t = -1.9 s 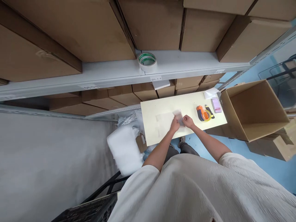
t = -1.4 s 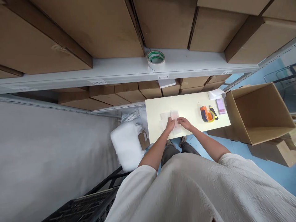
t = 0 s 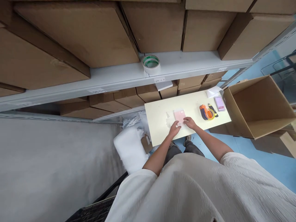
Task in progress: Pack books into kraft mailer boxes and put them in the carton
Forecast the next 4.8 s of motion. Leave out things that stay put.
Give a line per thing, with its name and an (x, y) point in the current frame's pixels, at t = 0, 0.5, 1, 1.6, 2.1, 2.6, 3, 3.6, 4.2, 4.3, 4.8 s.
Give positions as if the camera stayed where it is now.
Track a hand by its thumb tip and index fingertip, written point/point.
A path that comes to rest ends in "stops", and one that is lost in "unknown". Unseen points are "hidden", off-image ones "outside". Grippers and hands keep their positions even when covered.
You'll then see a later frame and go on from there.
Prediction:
black and yellow utility knife: (213, 110) (213, 110) (212, 108) (214, 106) (204, 103) (177, 120) (170, 118) (173, 129) (176, 131) (176, 128) (182, 120)
left hand: (180, 126)/(179, 121) (185, 123)/(185, 119) (190, 123)/(190, 120) (190, 122)/(190, 120) (183, 124)/(185, 121) (165, 133)/(166, 129) (164, 137)/(164, 132) (163, 137)/(164, 133) stops
right hand: (184, 121)/(183, 119) (210, 111)/(208, 109) (213, 115)/(211, 111) (215, 112)/(214, 108) (204, 106)/(202, 107) (178, 121)/(179, 123) (172, 118)/(172, 120) (176, 129)/(177, 131) (177, 131)/(180, 134) (178, 128)/(180, 131) (184, 117)/(183, 120)

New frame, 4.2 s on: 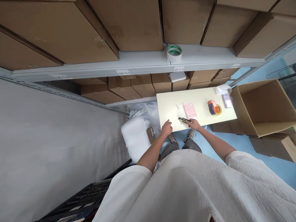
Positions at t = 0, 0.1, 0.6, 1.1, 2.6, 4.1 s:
pink book in clear plastic wrap: (190, 110) (190, 110) (190, 110) (190, 110) (189, 111) (183, 112)
black and yellow utility knife: (185, 121) (186, 118) (193, 110) (218, 65) (219, 53) (219, 53)
left hand: (171, 127)/(172, 123) (171, 127)/(172, 124) (170, 128)/(172, 125) (171, 124)/(171, 121) (182, 118)/(183, 113) (179, 111)/(177, 108)
right hand: (186, 121)/(188, 124) (187, 119)/(188, 122) (195, 107)/(194, 110) (220, 68)/(218, 65) (194, 111)/(192, 108) (185, 108)/(187, 111)

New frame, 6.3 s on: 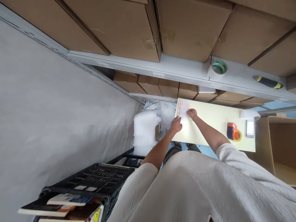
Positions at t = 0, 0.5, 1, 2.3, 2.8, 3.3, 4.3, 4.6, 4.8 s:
left hand: (181, 124)/(181, 118) (183, 125)/(185, 119) (191, 130)/(193, 124) outside outside outside outside outside outside
right hand: (187, 112)/(187, 111) (194, 121)/(195, 120) (209, 131)/(209, 130) outside outside outside outside outside outside

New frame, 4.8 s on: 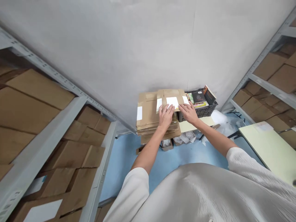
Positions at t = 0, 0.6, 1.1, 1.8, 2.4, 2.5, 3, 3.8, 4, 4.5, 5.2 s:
kraft mailer box with white labels: (172, 101) (238, 108) (284, 138) (280, 142) (274, 143) (273, 143) (270, 144) (274, 144) (273, 144) (272, 144) (275, 142)
left hand: (171, 113)/(176, 106) (231, 116)/(239, 113) (269, 139)/(277, 142) (263, 140)/(270, 145) (260, 144)/(263, 144) (260, 145)/(263, 144) (262, 149)/(263, 145) (262, 142)/(265, 143) (262, 141)/(265, 142) (265, 139)/(265, 137) (264, 132)/(264, 129)
right hand: (182, 112)/(177, 106) (242, 121)/(238, 114) (282, 150)/(278, 142) (270, 148)/(269, 147) (279, 151)/(278, 149) (278, 149)/(278, 147) (278, 150)/(278, 147) (279, 156)/(282, 156) (278, 155)/(280, 157) (279, 152)/(285, 157) (284, 152)/outside

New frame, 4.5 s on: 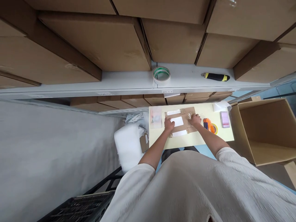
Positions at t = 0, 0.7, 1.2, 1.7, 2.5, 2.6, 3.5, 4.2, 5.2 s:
kraft mailer box with white labels: (181, 121) (181, 121) (183, 114) (186, 118) (186, 120) (186, 120) (187, 125) (185, 125) (185, 122)
left hand: (175, 123)/(173, 117) (167, 120)/(164, 115) (168, 118)/(168, 113) (175, 127)/(177, 118) (177, 122)/(177, 115) (177, 121)/(177, 114) (178, 127)/(178, 118) (177, 127)/(176, 118) (185, 128)/(188, 122)
right hand: (189, 119)/(193, 116) (190, 117)/(197, 109) (201, 108)/(200, 105) unknown

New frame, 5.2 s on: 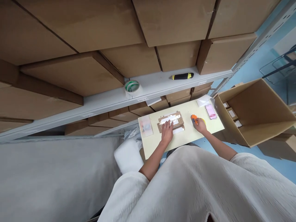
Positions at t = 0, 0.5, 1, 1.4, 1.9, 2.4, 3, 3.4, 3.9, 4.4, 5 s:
orange and blue tape dispenser: (197, 121) (198, 122) (191, 116) (172, 116) (173, 117) (175, 118) (174, 118) (171, 120) (165, 121) stops
left hand: (172, 129)/(174, 122) (173, 129)/(174, 122) (172, 129)/(174, 121) (170, 130)/(173, 121) (170, 129)/(173, 122) (166, 123)/(167, 119) (169, 116)/(165, 115) (165, 120)/(160, 118) (159, 121)/(152, 120) (156, 125)/(150, 125) (161, 125)/(157, 124)
right hand: (193, 122)/(194, 121) (193, 126)/(194, 124) (196, 119)/(194, 117) (180, 117)/(179, 116) (179, 122)/(179, 115) (182, 122)/(181, 115) (182, 122)/(181, 115) (182, 122)/(179, 116) (180, 121)/(176, 116) stops

